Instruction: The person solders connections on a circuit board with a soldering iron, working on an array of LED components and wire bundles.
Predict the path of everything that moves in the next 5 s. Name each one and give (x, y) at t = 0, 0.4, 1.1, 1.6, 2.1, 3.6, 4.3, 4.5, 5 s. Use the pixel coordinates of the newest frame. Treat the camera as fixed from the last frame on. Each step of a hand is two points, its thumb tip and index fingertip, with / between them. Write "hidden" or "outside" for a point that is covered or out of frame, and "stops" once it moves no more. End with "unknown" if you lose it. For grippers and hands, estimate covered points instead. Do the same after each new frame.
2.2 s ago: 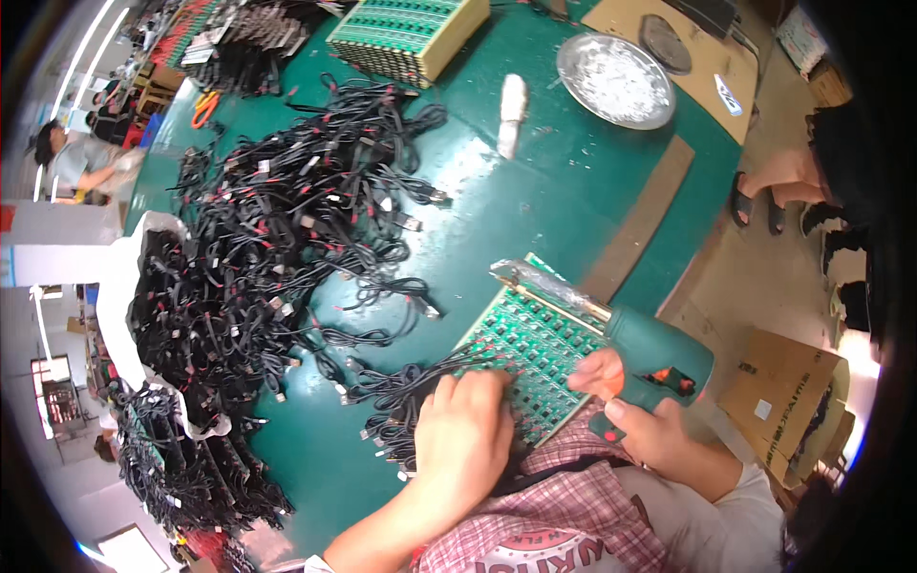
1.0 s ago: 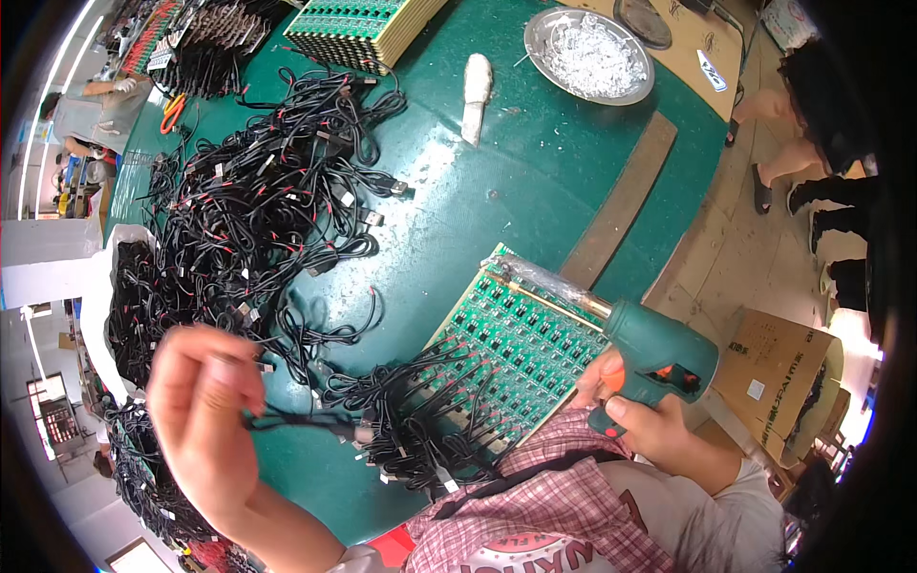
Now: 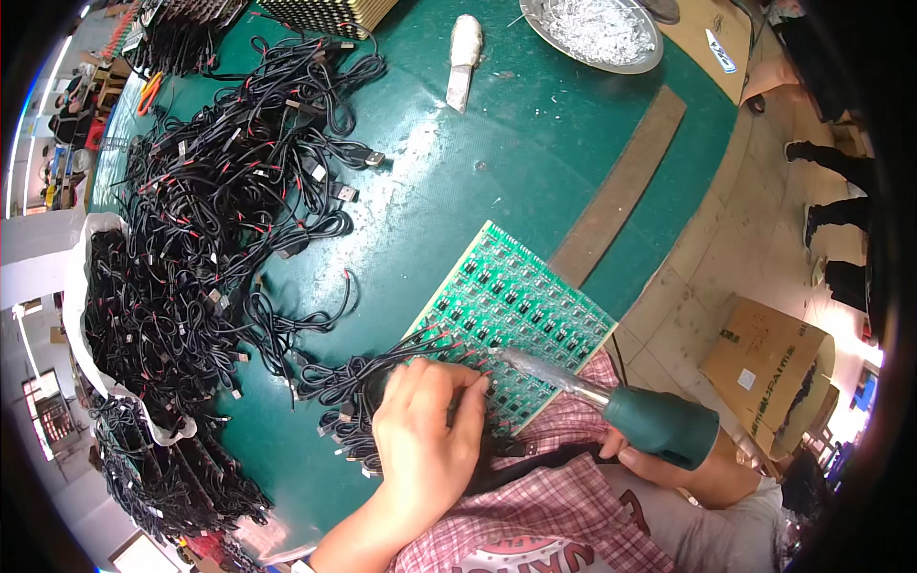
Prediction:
green soldering gun: (652, 423) (655, 437) (652, 442) (659, 439) (654, 440) (656, 444) (666, 420) (667, 395) (650, 326)
black USB cable: (502, 453) (512, 456) (515, 457) (515, 457) (515, 442) (517, 444) (479, 418) (467, 423) hidden
left hand: (473, 382)/(466, 386) (480, 377)/(469, 380) (485, 380)/(477, 386) (487, 382)/(479, 386) (478, 380)/(470, 380) (487, 379)/(477, 389) (495, 477)/(490, 444) (463, 469)/(459, 445) (285, 414)/(290, 377)
right hand: (616, 453)/(609, 442) (620, 468)/(607, 452) (624, 457)/(614, 455) (629, 458)/(621, 455) (628, 459)/(618, 456) (616, 481)/(613, 452) (622, 451)/(614, 437) (615, 439)/(607, 409) (603, 389)/(584, 330)

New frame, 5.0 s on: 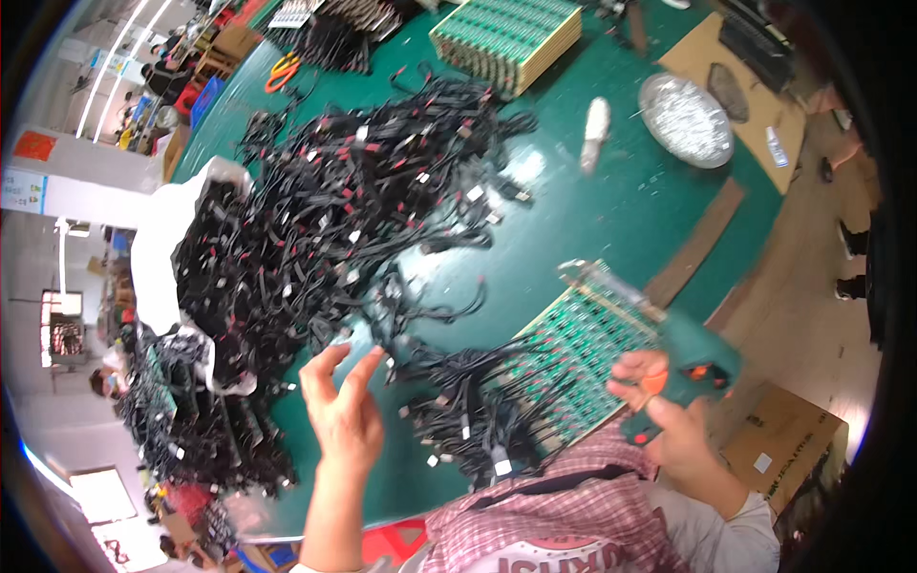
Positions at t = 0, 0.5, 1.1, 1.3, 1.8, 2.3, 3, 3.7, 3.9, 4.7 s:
green soldering gun: (688, 355) (680, 352) (692, 426) (691, 444) (684, 474) (679, 477) (688, 476) (683, 479) (689, 476) (695, 454)
black USB cable: (384, 318) (265, 352) (556, 440) (558, 436) (568, 386) (569, 386) (569, 386) (568, 386) (568, 386) (539, 435)
black USB cable: (437, 312) (437, 312) (437, 312) (437, 312) (437, 312) (437, 312) (437, 312) (437, 312) (437, 312) (438, 352)
left hand: (364, 395)/(386, 361) (227, 332)/(227, 304) (554, 413)/(537, 401) (554, 410)/(543, 404) (559, 397)/(551, 397) stops
right hand: (648, 402)/(638, 356) (641, 400)/(630, 369) (657, 466)/(644, 441) (656, 476)/(650, 457) (658, 491)/(650, 483) (655, 486)/(646, 474) (647, 506)/(644, 485) (652, 502)/(650, 482) (653, 497)/(649, 480) (657, 480)/(654, 465)

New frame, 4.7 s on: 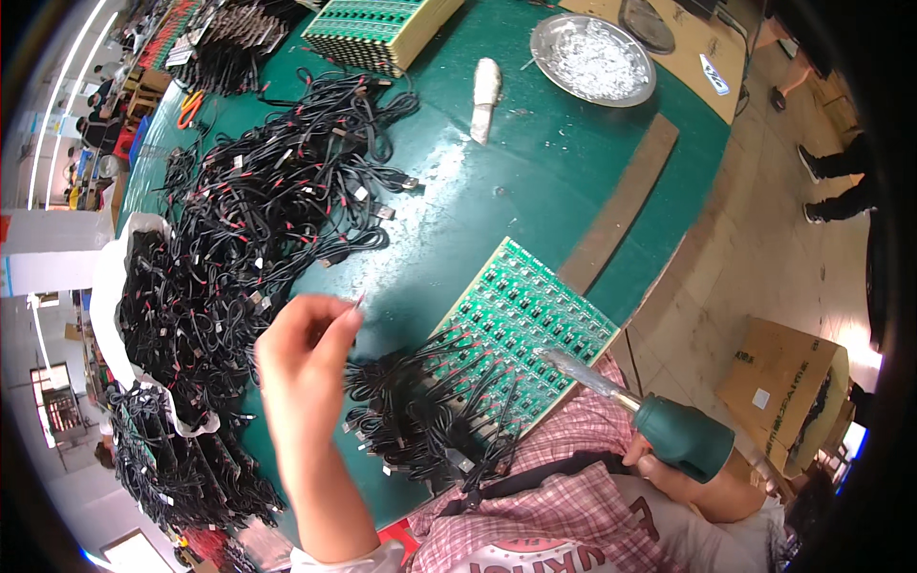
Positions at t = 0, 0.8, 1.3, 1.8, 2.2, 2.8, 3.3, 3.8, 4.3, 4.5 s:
green soldering gun: (676, 433) (668, 455) (662, 457) (668, 455) stops
black USB cable: (352, 365) (551, 482) (550, 482) (549, 483) (541, 472) (539, 464) (537, 461) (506, 451) (519, 445) (521, 447)
left hand: (361, 324)/(350, 320) (516, 391)/(499, 398) (518, 394)/(500, 398) (516, 393)/(499, 397) (510, 387)/(499, 395) (500, 384)/(494, 391) (501, 392)/(492, 394) (496, 389)/(489, 389) (508, 392)/(500, 393) (509, 393)/(500, 393)
right hand: (636, 463)/(630, 450) (634, 482)/(630, 456) (642, 473)/(633, 456) (634, 487)/(632, 455) (637, 482)/(628, 464) (637, 482)/(629, 462) (636, 481)/(631, 455) (636, 481)/(633, 454) (637, 485)/(632, 454) (636, 490)/(632, 455)

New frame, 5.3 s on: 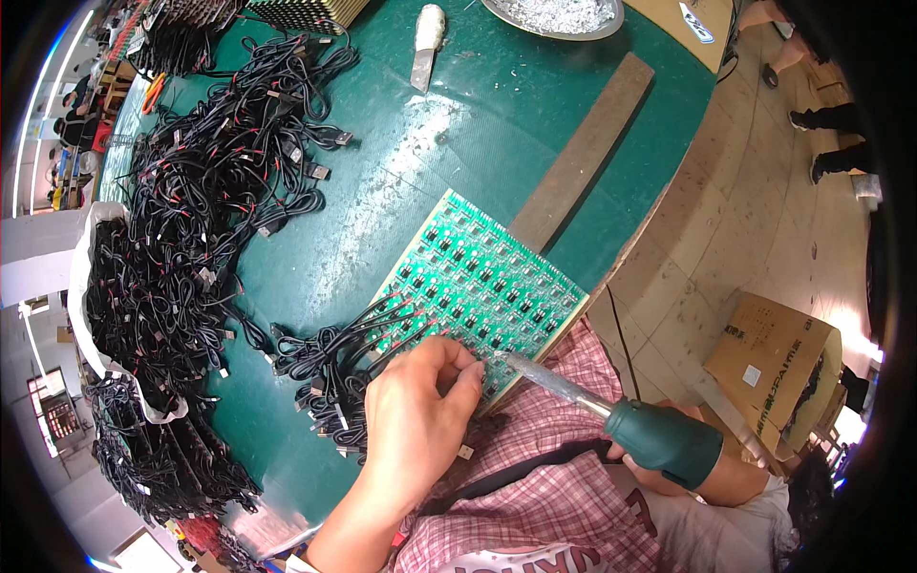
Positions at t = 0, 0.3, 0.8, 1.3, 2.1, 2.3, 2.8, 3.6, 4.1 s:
green soldering gun: (656, 437) (660, 419) (607, 273) (605, 285) (663, 356) (661, 407) (658, 438) (650, 444) (657, 441)
green circuit board panel: (476, 295) (476, 295) (476, 295) (445, 343) (469, 309) stops
black USB cable: (481, 428) (482, 431) hidden hidden (451, 481) (474, 473) (483, 473) stops
left hand: (470, 368)/(458, 370) (471, 371)/(460, 369) (463, 447)/(459, 401) (431, 420)/(409, 369) (449, 428)/(438, 419) (466, 386)/(456, 387) (477, 388)/(468, 391) unknown
right hand: (621, 461)/(615, 438) (616, 459)/(609, 432) (562, 364)/(540, 308) (564, 363)/(550, 312) (616, 421)/(602, 378) (620, 449)/(607, 428) (621, 472)/(617, 441) (614, 480)/(612, 446) (618, 480)/(619, 437)

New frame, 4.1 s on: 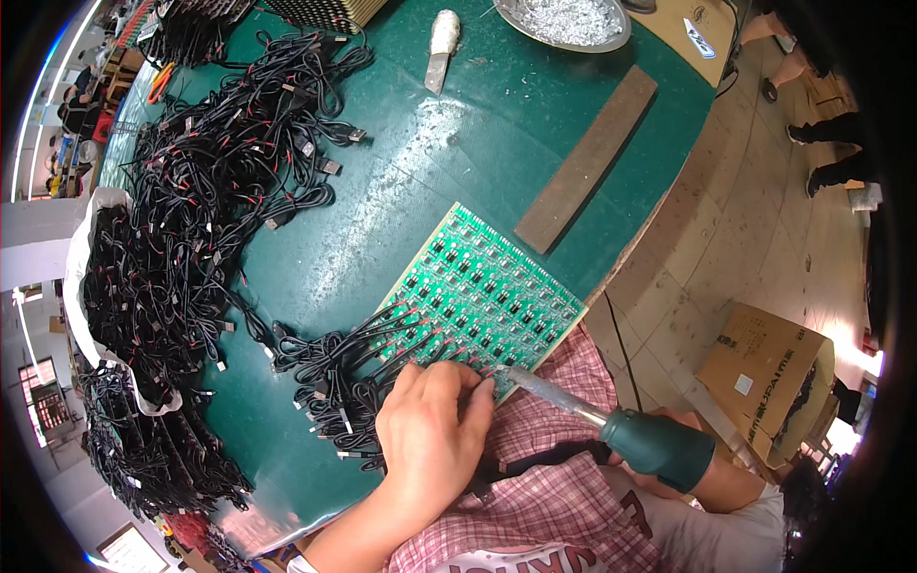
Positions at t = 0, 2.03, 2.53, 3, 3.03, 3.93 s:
right hand: (612, 483)/(613, 440) (623, 467)/(623, 445) (616, 474)/(615, 448) (617, 478)/(617, 436) (614, 484)/(616, 435) (616, 489)/(613, 454)

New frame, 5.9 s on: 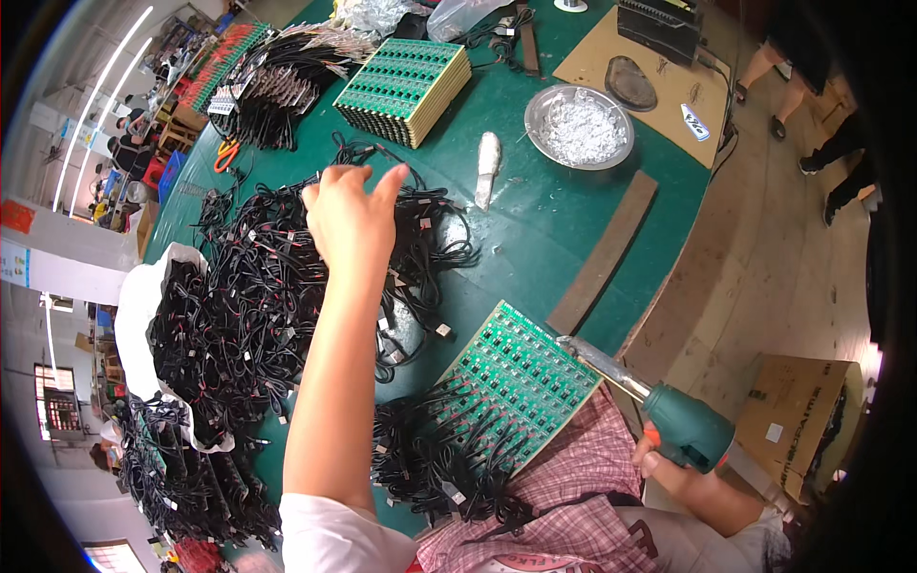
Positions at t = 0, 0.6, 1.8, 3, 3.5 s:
green soldering gun: (682, 424) (677, 423) (687, 462) (689, 429) (684, 445)
black USB cable: hidden (318, 122) (405, 512) hidden (423, 497)
left hand: (399, 173)/(363, 171) (255, 94)/(263, 84) (343, 531)/(347, 496) (522, 453)/(528, 442) (381, 535)/(379, 543)
right hand: (645, 457)/(639, 452) (637, 464)/(636, 438) (645, 493)/(639, 485) (646, 470)/(640, 441) (642, 481)/(639, 449)

